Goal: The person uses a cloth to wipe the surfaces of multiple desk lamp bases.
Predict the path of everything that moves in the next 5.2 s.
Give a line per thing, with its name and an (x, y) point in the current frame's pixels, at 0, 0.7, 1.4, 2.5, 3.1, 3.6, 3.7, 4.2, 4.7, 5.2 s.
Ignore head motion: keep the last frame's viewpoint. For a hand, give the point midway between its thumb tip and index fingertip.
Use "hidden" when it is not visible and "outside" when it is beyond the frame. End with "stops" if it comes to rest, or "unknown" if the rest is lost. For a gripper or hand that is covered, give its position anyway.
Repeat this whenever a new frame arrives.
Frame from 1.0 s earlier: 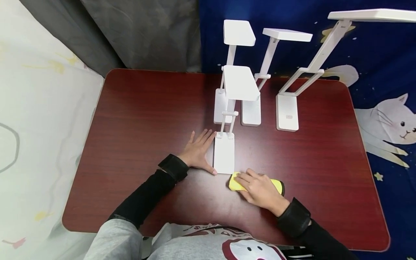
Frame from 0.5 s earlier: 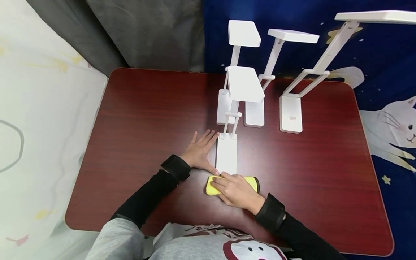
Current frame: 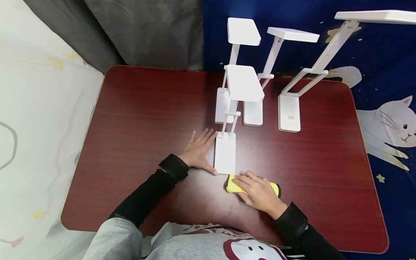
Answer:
yellow and black cleaning sponge: (253, 187) (246, 152) (246, 177) (239, 169) (243, 187) (296, 161) (303, 163) (321, 169) (327, 174) hidden
white folding desk lamp: (232, 113) (232, 113) (232, 113) (232, 113) (232, 113) (232, 113) (232, 113) (205, 106) (183, 82) hidden
right hand: (237, 186) (232, 150) (229, 175) (224, 170) (230, 187) (294, 147) (304, 146) (324, 152) (330, 158) unknown

